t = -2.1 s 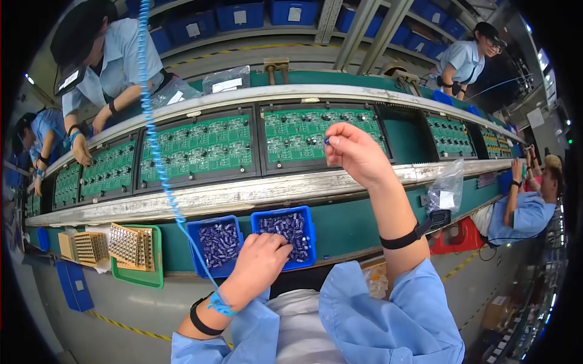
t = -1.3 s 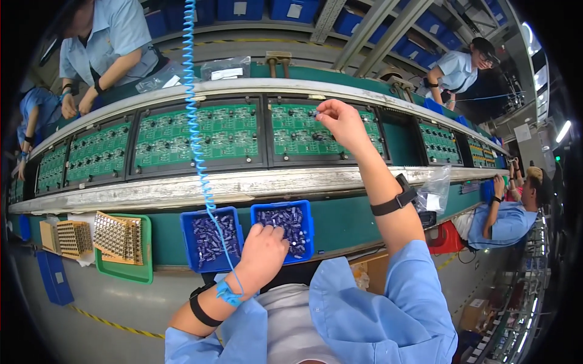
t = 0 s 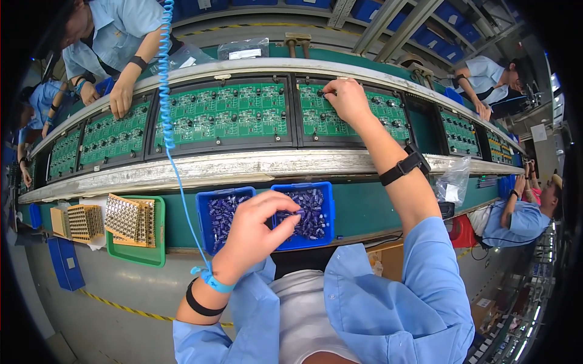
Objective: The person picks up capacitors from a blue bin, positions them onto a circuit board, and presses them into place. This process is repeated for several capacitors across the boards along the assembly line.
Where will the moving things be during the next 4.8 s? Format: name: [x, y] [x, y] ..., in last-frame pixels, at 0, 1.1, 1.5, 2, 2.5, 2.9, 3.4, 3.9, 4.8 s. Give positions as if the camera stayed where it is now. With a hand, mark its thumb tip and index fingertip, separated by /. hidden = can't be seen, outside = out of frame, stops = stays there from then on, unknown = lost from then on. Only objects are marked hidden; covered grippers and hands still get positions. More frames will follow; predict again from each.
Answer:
small purple capacitor: [299, 212] [330, 176] [341, 127] [336, 115] [337, 114] [334, 113] hidden hidden hidden
small purple capacitor: hidden hidden hidden hidden hidden hidden [290, 203] [298, 194] [318, 90]
left hand: [287, 223]/[288, 213] [317, 181]/[315, 174] [307, 213]/[308, 206] [286, 235]/[285, 235] [283, 233]/[283, 231] [279, 232]/[278, 230] [277, 216]/[274, 207] [283, 205]/[284, 205] [275, 239]/[274, 239]
right hand: [317, 93]/[318, 87] [330, 184]/[328, 172] [338, 130]/[337, 124] [332, 116]/[332, 112] [334, 114]/[335, 111] [332, 114]/[332, 110] [316, 162]/[314, 148] [298, 201]/[293, 188] [312, 89]/[311, 86]

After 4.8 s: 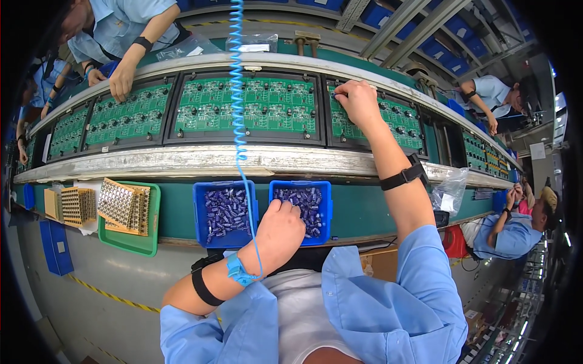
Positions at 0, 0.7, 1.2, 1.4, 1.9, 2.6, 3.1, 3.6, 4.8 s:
small purple capacitor: hidden hidden [296, 203] [295, 200] [354, 116] [338, 115] [337, 114] [336, 113] hidden
left hand: [284, 234]/[282, 233] [279, 232]/[278, 231] [283, 214]/[279, 207] [282, 212]/[280, 205] [272, 227]/[271, 227] [274, 232]/[275, 230] [279, 235]/[282, 230] [278, 233]/[281, 227] [264, 187]/[269, 181]
right hand: [329, 95]/[328, 91] [326, 95]/[324, 90] [297, 208]/[292, 196] [288, 216]/[283, 199] [347, 112]/[340, 104] [334, 114]/[332, 107] [332, 112]/[331, 109] [333, 111]/[333, 108] [275, 197]/[274, 185]

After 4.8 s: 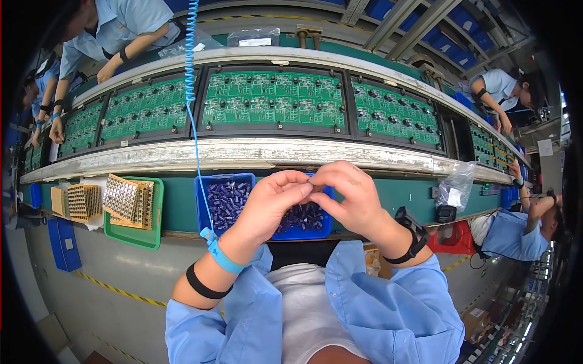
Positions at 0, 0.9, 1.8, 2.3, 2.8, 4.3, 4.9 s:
small purple capacitor: [310, 183] [329, 158] [331, 84] [330, 85] hidden hidden hidden
small purple capacitor: hidden hidden hidden [311, 208] [297, 178] [335, 107] [335, 106]
left hand: [297, 188]/[301, 182] [308, 193]/[308, 185] [285, 225]/[285, 226] [297, 219]/[301, 211] [279, 179]/[283, 172] [278, 221]/[278, 221] [292, 218]/[289, 208]
right hand: [308, 198]/[308, 186] [324, 165]/[324, 157] [324, 84]/[325, 80] [325, 84]/[327, 79] [295, 189]/[294, 177] [331, 107]/[333, 103] [330, 107]/[330, 102]

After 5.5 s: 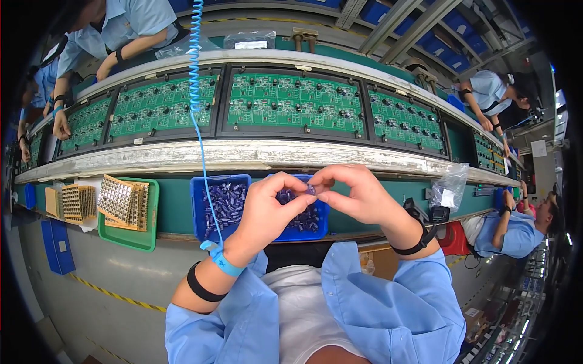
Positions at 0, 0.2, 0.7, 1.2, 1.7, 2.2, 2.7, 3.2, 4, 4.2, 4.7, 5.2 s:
small purple capacitor: [311, 190] [310, 188] [306, 179] [337, 87] [334, 86] [334, 86] hidden hidden hidden hidden hidden hidden
small purple capacitor: hidden hidden hidden hidden hidden hidden hidden [296, 158] [341, 106] stops
left hand: [303, 204]/[296, 198] [300, 199]/[295, 194] [293, 187]/[292, 181] [281, 211]/[282, 210] [280, 216]/[278, 216] [273, 219]/[271, 217] [279, 214]/[278, 212] [279, 159]/[288, 158] [275, 218]/[275, 218] [273, 221]/[272, 220] [287, 215]/[287, 209] [283, 188]/[286, 177]
right hand: [311, 204]/[306, 193] [304, 199]/[304, 189] [302, 185]/[302, 176] [330, 87]/[332, 84] [328, 85]/[331, 81] [327, 84]/[329, 81] [336, 91]/[337, 85] [291, 170]/[291, 158] [336, 107]/[335, 103] stops

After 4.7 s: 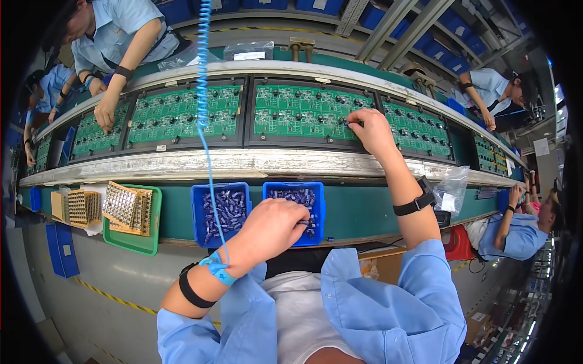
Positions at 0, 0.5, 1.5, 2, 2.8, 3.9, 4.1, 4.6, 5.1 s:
small purple capacitor: hidden [304, 191] [315, 103] [310, 104] [317, 104] hidden hidden hidden hidden
small purple capacitor: hidden hidden hidden hidden hidden [353, 129] [356, 118] [352, 114] [349, 116]
left hand: [295, 230]/[295, 224] [293, 202]/[296, 190] [308, 99]/[310, 92] [302, 98]/[303, 93] [310, 98]/[314, 92] [263, 235]/[264, 233] [274, 232]/[271, 232] stops
right hand: [343, 122]/[342, 118] [342, 123]/[342, 116] [250, 241]/[255, 234] [256, 235]/[256, 233] [253, 231]/[255, 228] [344, 130]/[342, 124] [350, 120]/[348, 113] [350, 114]/[348, 110] [345, 117]/[343, 111]

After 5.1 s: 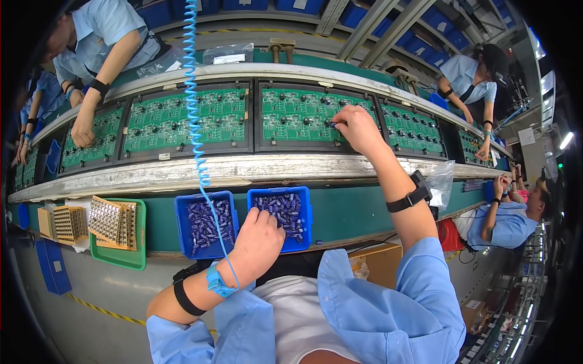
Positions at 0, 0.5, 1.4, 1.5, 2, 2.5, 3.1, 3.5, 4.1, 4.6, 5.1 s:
small purple capacitor: hidden hidden [287, 180] [309, 155] [324, 100] [311, 92] [298, 91] [297, 97] [297, 100] hidden hidden
green circuit board in black carrier: [319, 116] [319, 116] [319, 116] [319, 116] [319, 116] [316, 120] [296, 117] stops
green circuit board in black carrier: [186, 120] [186, 120] [186, 120] [186, 120] [203, 127] [192, 122] [170, 122] stops
left hand: [265, 241]/[264, 239] [260, 242]/[257, 241] [268, 182]/[277, 179] [276, 191]/[282, 186] [279, 184]/[275, 154] [274, 176]/[265, 147] [249, 172]/[241, 147] [306, 242]/[305, 237] [307, 238]/[305, 237] [305, 238]/[303, 239] [315, 229]/[313, 227]
right hand: [329, 124]/[327, 119] [330, 125]/[326, 117] [287, 186]/[287, 179] [304, 161]/[304, 153] [316, 102]/[317, 97] [304, 93]/[303, 89] [291, 94]/[290, 89] [293, 101]/[290, 95] [293, 101]/[290, 96] [294, 101]/[291, 96] [306, 105]/[302, 102]

